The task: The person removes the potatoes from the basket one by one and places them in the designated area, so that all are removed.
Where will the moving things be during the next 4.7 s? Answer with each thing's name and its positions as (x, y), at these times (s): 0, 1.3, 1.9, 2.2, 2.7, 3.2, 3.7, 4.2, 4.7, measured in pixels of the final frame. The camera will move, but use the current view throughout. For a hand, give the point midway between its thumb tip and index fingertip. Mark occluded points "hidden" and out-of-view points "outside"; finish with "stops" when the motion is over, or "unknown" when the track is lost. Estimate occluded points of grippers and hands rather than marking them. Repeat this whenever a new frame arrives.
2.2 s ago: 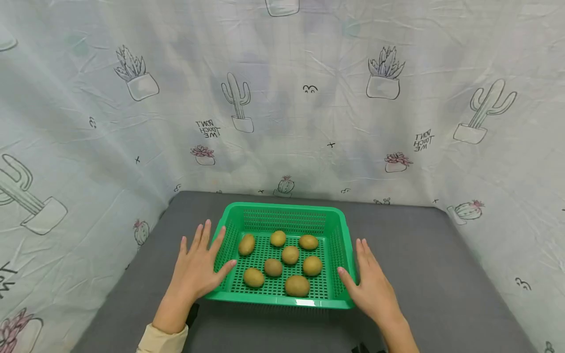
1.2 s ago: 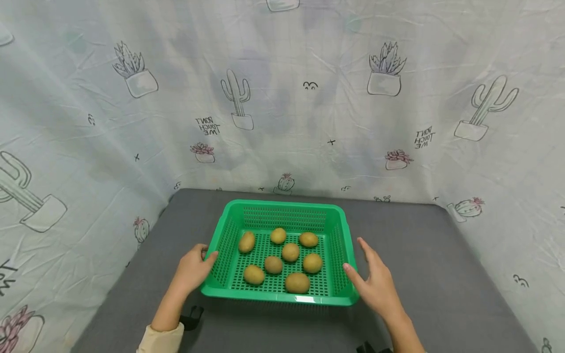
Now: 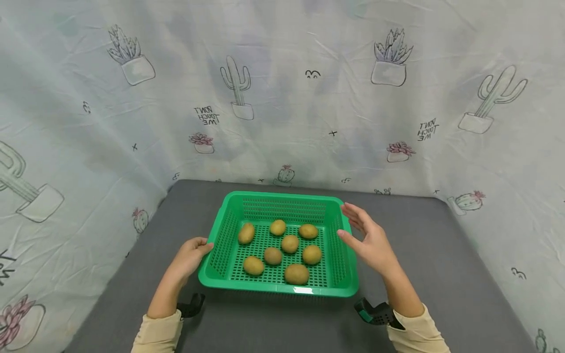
right hand: (340, 219) (306, 217) (307, 221) (306, 224) (305, 227) (304, 229) stops

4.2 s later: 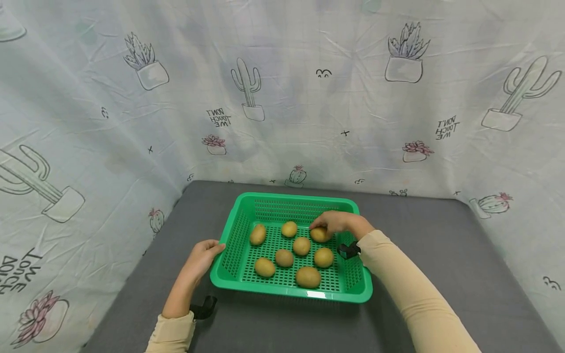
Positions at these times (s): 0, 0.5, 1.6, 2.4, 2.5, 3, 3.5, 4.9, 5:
yellow potato: (320, 234) (320, 235) (316, 232) (315, 223) (316, 221) (324, 214) (340, 207) (382, 224) (383, 227)
right hand: (315, 235) (315, 235) (312, 232) (309, 222) (310, 221) (319, 214) (337, 206) (381, 224) (381, 226)

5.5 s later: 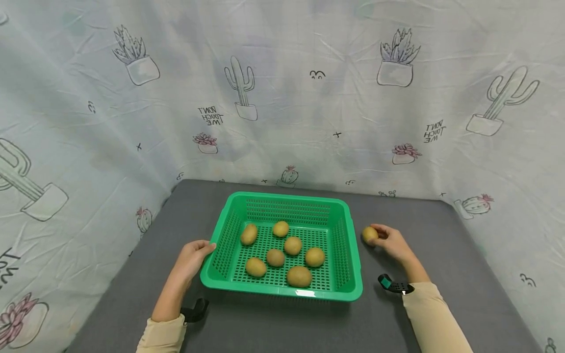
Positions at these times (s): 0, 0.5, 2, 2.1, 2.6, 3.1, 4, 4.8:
right hand: (368, 234) (366, 233) (378, 226) (378, 224) (374, 218) (367, 211) (339, 208) (323, 212)

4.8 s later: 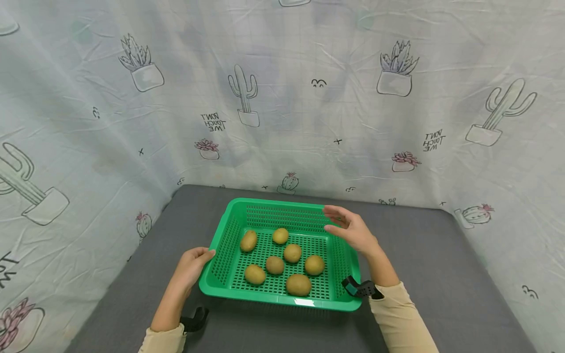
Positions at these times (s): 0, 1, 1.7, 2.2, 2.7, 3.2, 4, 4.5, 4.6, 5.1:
right hand: (323, 218) (308, 229) (309, 249) (310, 257) (311, 260) (308, 264) (307, 267) (307, 266) (307, 265) (306, 261)

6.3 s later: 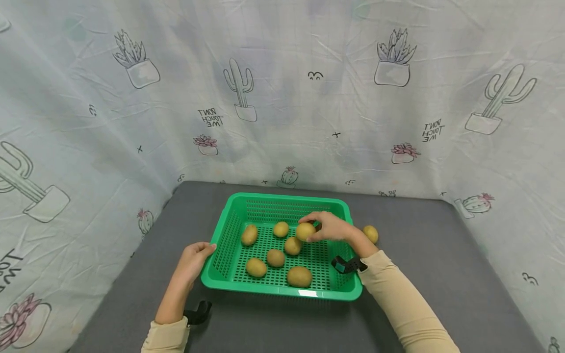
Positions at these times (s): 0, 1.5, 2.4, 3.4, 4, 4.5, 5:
yellow potato: (305, 232) (321, 202) (350, 198) (374, 212) (384, 220) (390, 230) (391, 235)
right hand: (300, 232) (317, 202) (348, 197) (373, 211) (382, 219) (389, 228) (392, 232)

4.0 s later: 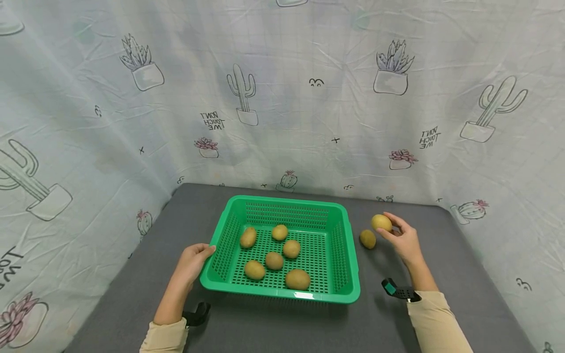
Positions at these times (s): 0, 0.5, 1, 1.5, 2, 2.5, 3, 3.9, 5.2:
yellow potato: (381, 224) (388, 234) (389, 238) stops
right hand: (380, 223) (387, 232) (389, 236) (388, 236) (389, 237) (392, 236) (398, 233) (383, 218) (340, 203)

